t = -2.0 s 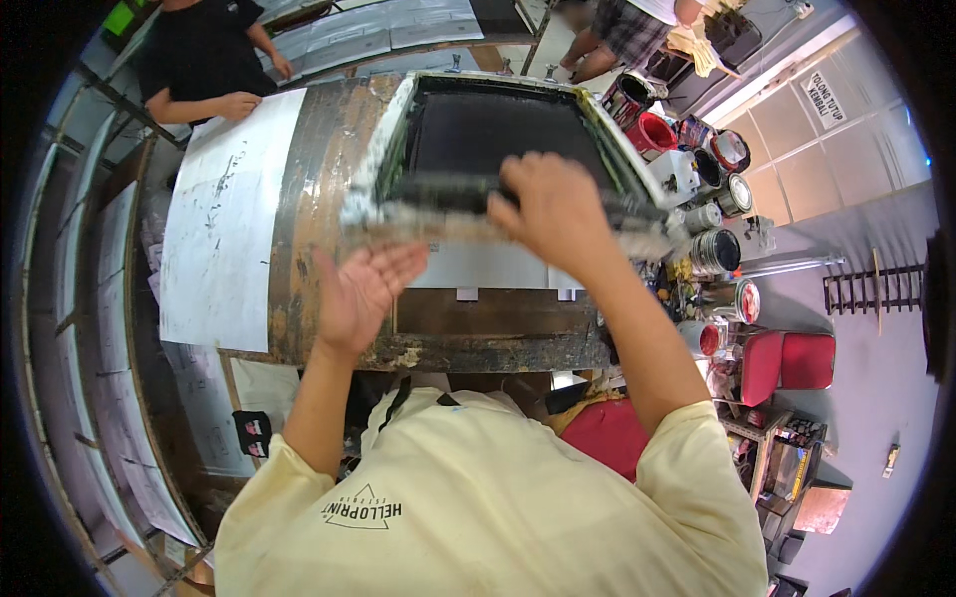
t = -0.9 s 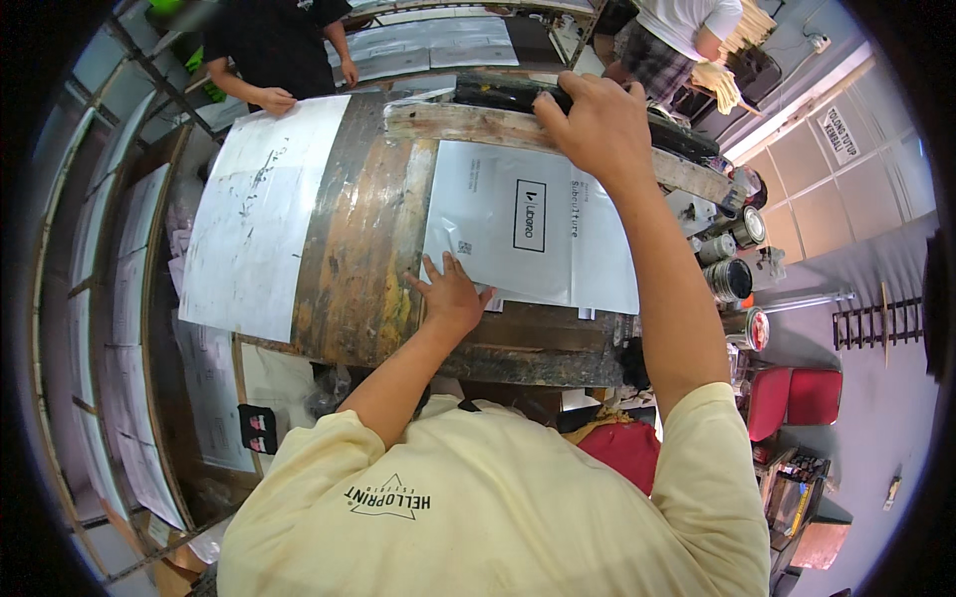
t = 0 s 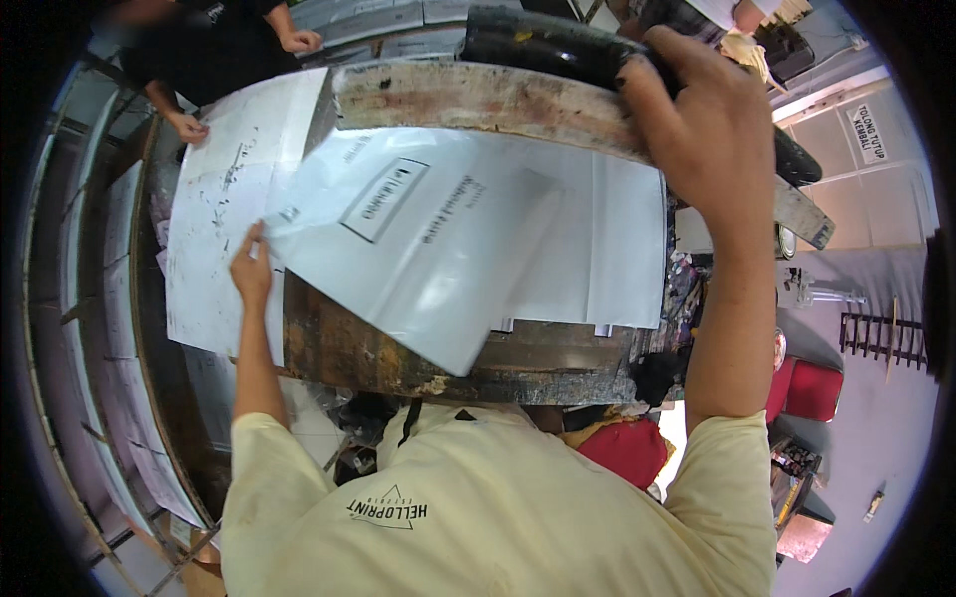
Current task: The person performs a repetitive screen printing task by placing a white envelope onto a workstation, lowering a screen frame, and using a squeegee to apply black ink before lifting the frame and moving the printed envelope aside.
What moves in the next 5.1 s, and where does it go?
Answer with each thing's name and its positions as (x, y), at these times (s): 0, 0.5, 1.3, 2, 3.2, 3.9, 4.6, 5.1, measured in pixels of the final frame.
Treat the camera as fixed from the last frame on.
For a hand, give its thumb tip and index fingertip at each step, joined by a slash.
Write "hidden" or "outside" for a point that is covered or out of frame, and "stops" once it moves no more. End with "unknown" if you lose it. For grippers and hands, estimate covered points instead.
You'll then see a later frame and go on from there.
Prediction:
wooden screen printing frame: (560, 107) (580, 125) (573, 136) (544, 204) (538, 204) (572, 173) (615, 141) (572, 105)
black ink-stained squeegee: (657, 78) (707, 117) (590, 261) (545, 311) (542, 201) (639, 142) (668, 101) (646, 64)
white plastic envelope: (411, 231) (257, 232) (257, 232) (257, 232) (257, 232) (257, 232) hidden hidden
white plastic envelope: (575, 246) (575, 246) (545, 267) hidden hidden (545, 249) (568, 235) (402, 244)
left hand: (262, 242)/(257, 220) (489, 321)/(503, 291) (495, 316)/(509, 291) (445, 328)/(406, 284) (440, 345)/(407, 294) (434, 295)/(427, 281) (457, 228)/(447, 220) (255, 201)/(263, 191)
right hand: (628, 61)/(639, 46) (621, 43)/(650, 77) (615, 55)/(648, 71) (514, 325)/(521, 303) (520, 204)/(532, 191) (600, 128)/(625, 99) (619, 78)/(649, 87) (632, 51)/(641, 31)

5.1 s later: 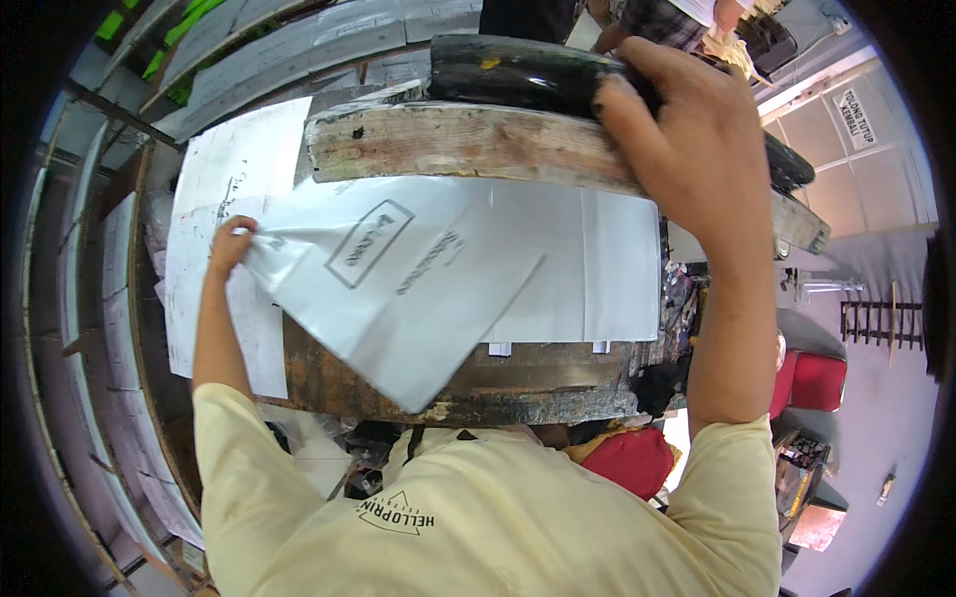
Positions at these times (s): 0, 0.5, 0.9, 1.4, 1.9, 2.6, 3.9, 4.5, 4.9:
wooden screen printing frame: (553, 142) (548, 149) (574, 176) (551, 173) (577, 188) (589, 193) (527, 227) (536, 231) (582, 221)
black ink-stained squeegee: (627, 93) hidden hidden hidden (639, 151) (643, 151) (534, 144) (542, 229) (588, 277)
white plastic envelope: (396, 272) (296, 275) (296, 275) (296, 275) (296, 275) (296, 275) (296, 275) hidden hidden
white plastic envelope: (568, 269) (539, 270) (543, 270) (535, 263) (553, 358) (601, 431) stops
left hand: (247, 236)/(254, 225) (521, 308)/(517, 272) (591, 324)/(592, 284) (594, 325)/(594, 284) (458, 330)/(462, 303) (447, 301)/(430, 260) (441, 379)/(406, 324) (434, 372)/(411, 337) (414, 296)/(372, 253)
right hand: (612, 81)/(621, 54) (614, 74)/(627, 104) (595, 92)/(626, 89) (595, 111)/(621, 105) (577, 134)/(609, 106) (589, 124)/(623, 115) (510, 147)/(517, 135) (509, 240)/(519, 219) (536, 277)/(562, 257)

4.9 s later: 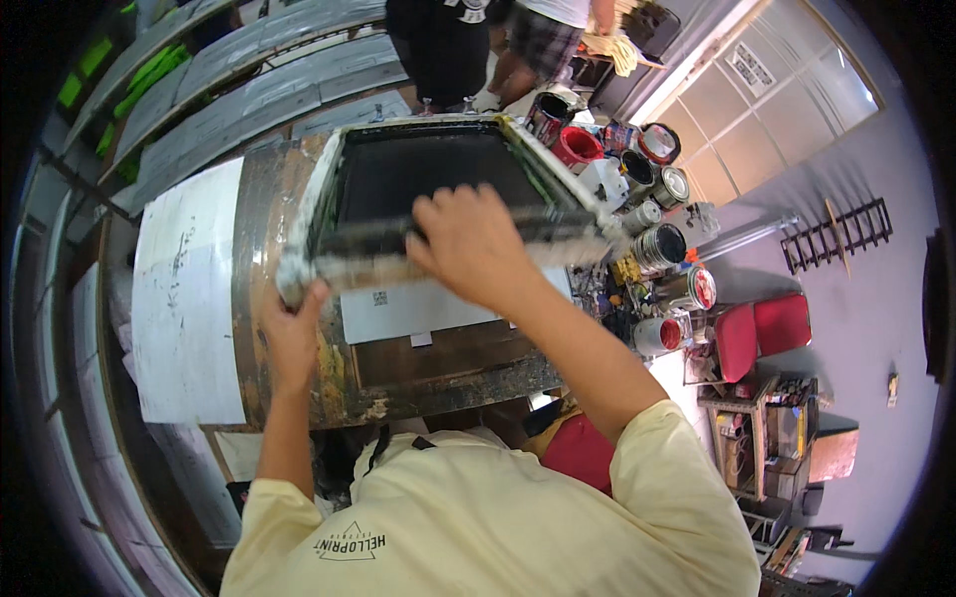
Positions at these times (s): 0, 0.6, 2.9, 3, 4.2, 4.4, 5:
wooden screen printing frame: (445, 194) (407, 129) (392, 160) (389, 160) (438, 238) (442, 235) (434, 233)
black ink-stained squeegee: (456, 234) (449, 83) (445, 116) (443, 114) (437, 249) (431, 180) (434, 230)
white plastic envelope: (441, 303) (437, 240) (246, 309) (246, 309) (246, 309) (246, 309) hidden
left hand: (325, 283)/(293, 257) (365, 330)/(356, 326) (459, 316)/(454, 286) (459, 317)/(453, 287) (380, 386)/(340, 340) (381, 390)/(342, 342) (375, 375)/(341, 338)
right hand: (411, 243)/(430, 222) (409, 83)/(449, 85) (404, 112)/(433, 98) (403, 114)/(433, 100) (418, 272)/(414, 245) (411, 196)/(413, 180) (413, 239)/(422, 224)

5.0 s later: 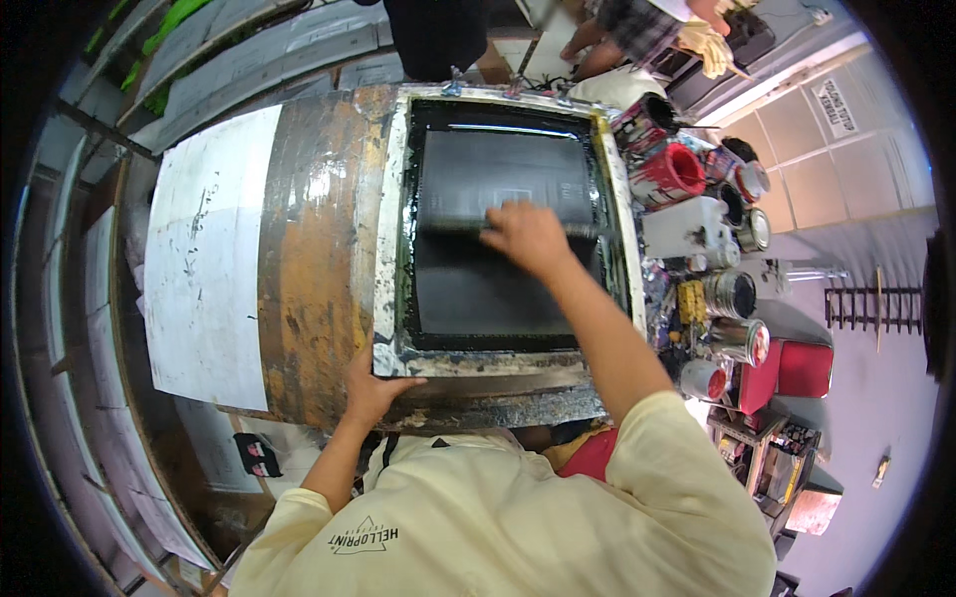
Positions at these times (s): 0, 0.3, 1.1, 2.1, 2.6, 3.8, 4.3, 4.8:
wooden screen printing frame: (505, 230) (523, 230) (536, 143) (522, 127) (511, 174) (504, 232) (509, 229) (519, 233)
black ink-stained squeegee: (508, 230) (542, 308) (610, 97) (632, 96) hidden (504, 229) (514, 132) (539, 324)
white plastic envelope: hidden (492, 361) (514, 259) (307, 256) (307, 256) (307, 256) hidden hidden
white plastic envelope: hidden hidden hidden (518, 249) (506, 270) hidden hidden hidden
left hand: (418, 380)/(383, 331) (401, 329)/(363, 286) (411, 309)/(402, 304) (443, 276)/(446, 246) (556, 318)/(561, 288) (422, 385)/(379, 328) (428, 391)/(382, 331) (413, 355)/(373, 307)
right hand: (483, 236)/(495, 219) (504, 312)/(528, 283) (544, 85)/(577, 58) (568, 38)/(604, 82) (556, 103)/(592, 114) (476, 245)/(478, 220) (481, 137)/(490, 123) (495, 326)/(514, 302)

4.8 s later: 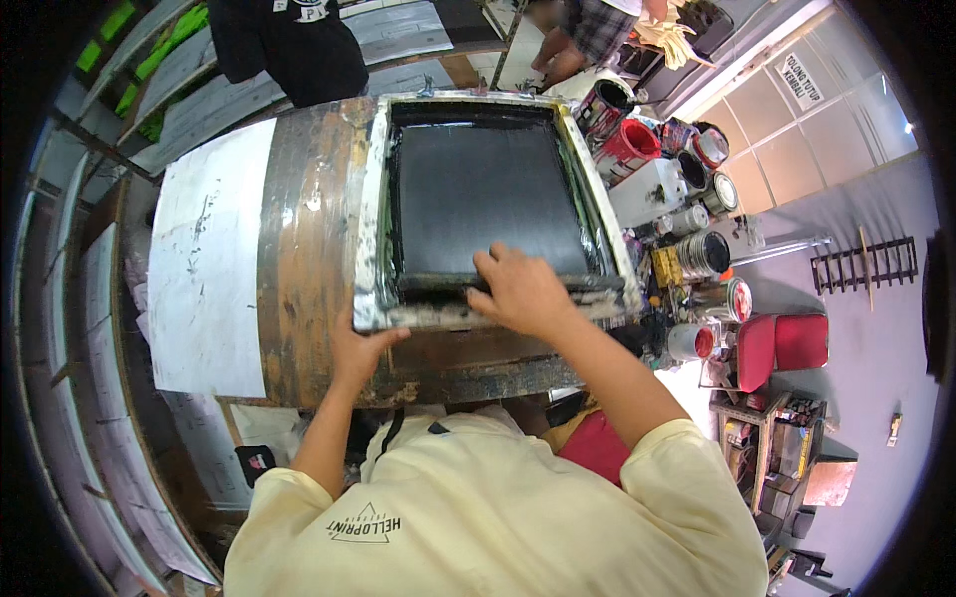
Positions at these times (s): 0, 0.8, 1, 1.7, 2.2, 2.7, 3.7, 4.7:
wooden screen printing frame: (487, 206) (471, 120) (501, 122) (443, 106) (480, 210) (480, 218) (490, 202) (487, 117)
black ink-stained squeegee: (511, 282) (517, 74) (539, 81) (504, 53) (502, 292) (482, 203) (506, 282) (534, 71)
white plastic envelope: hidden (483, 231) (494, 224) (306, 284) (268, 259) (268, 259) (268, 259) hidden
white plastic envelope: hidden hidden hidden (450, 185) hidden hidden hidden (490, 225)
left hand: (400, 327)/(363, 287) (394, 292)/(388, 289) (403, 266)/(396, 262) (205, 209)/(210, 195) (407, 336)/(375, 295) (406, 369)/(373, 319) (394, 326)/(365, 294) (406, 254)/(398, 252)
right hand: (471, 287)/(486, 265) (473, 79)/(493, 55) (476, 82)/(504, 65) (490, 63)/(499, 37) (476, 306)/(482, 282) (458, 221)/(456, 194) (461, 286)/(480, 260) (472, 70)/(507, 66)

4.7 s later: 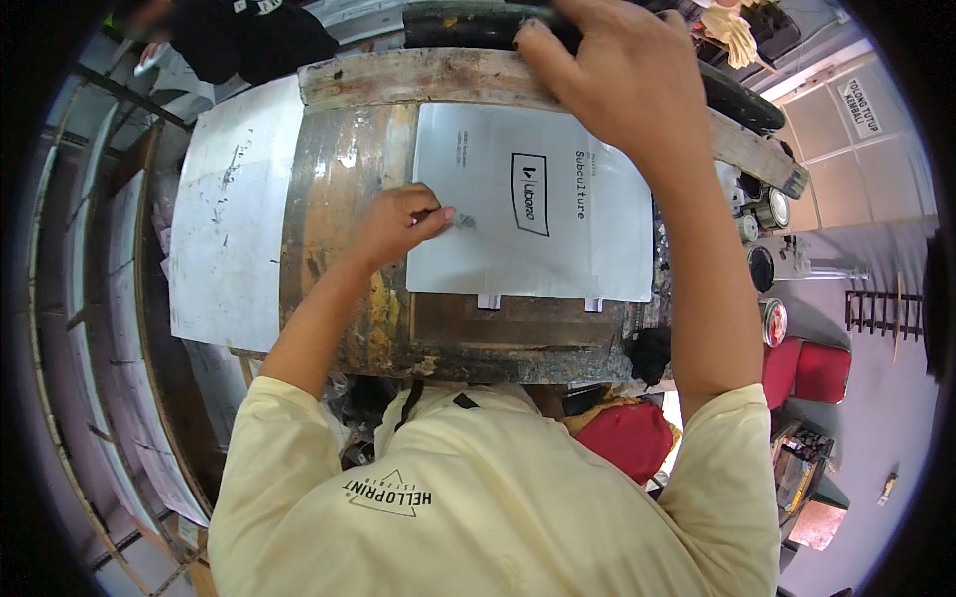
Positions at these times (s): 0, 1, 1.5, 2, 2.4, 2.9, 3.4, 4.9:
wooden screen printing frame: (545, 87) (513, 79) (524, 190) (521, 188) (521, 181) (528, 183) (535, 121) (482, 77)
black ink-stained squeegee: (605, 42) (581, 26) (534, 291) (527, 190) (534, 92) (543, 253) (586, 100) (555, 38)
white plastic envelope: (533, 201) (332, 206) (310, 199) stops
white plastic envelope: hidden (525, 216) (525, 216) (525, 216) (525, 216) (525, 216) (525, 216) (309, 189)
left hand: (439, 223)/(431, 219) (331, 174)/(312, 138) (435, 313)/(396, 260) (434, 337)/(398, 280) (442, 334)/(396, 274) (434, 315)/(400, 261) (416, 262)/(403, 236) (291, 165)/(275, 123)
right hand: (531, 30)/(573, 32) (545, 14)/(582, 11) (501, 300)/(510, 281) (503, 207)/(502, 179) (508, 99)/(517, 91) (506, 256)/(521, 238) (524, 102)/(559, 86) (571, 53)/(589, 2)

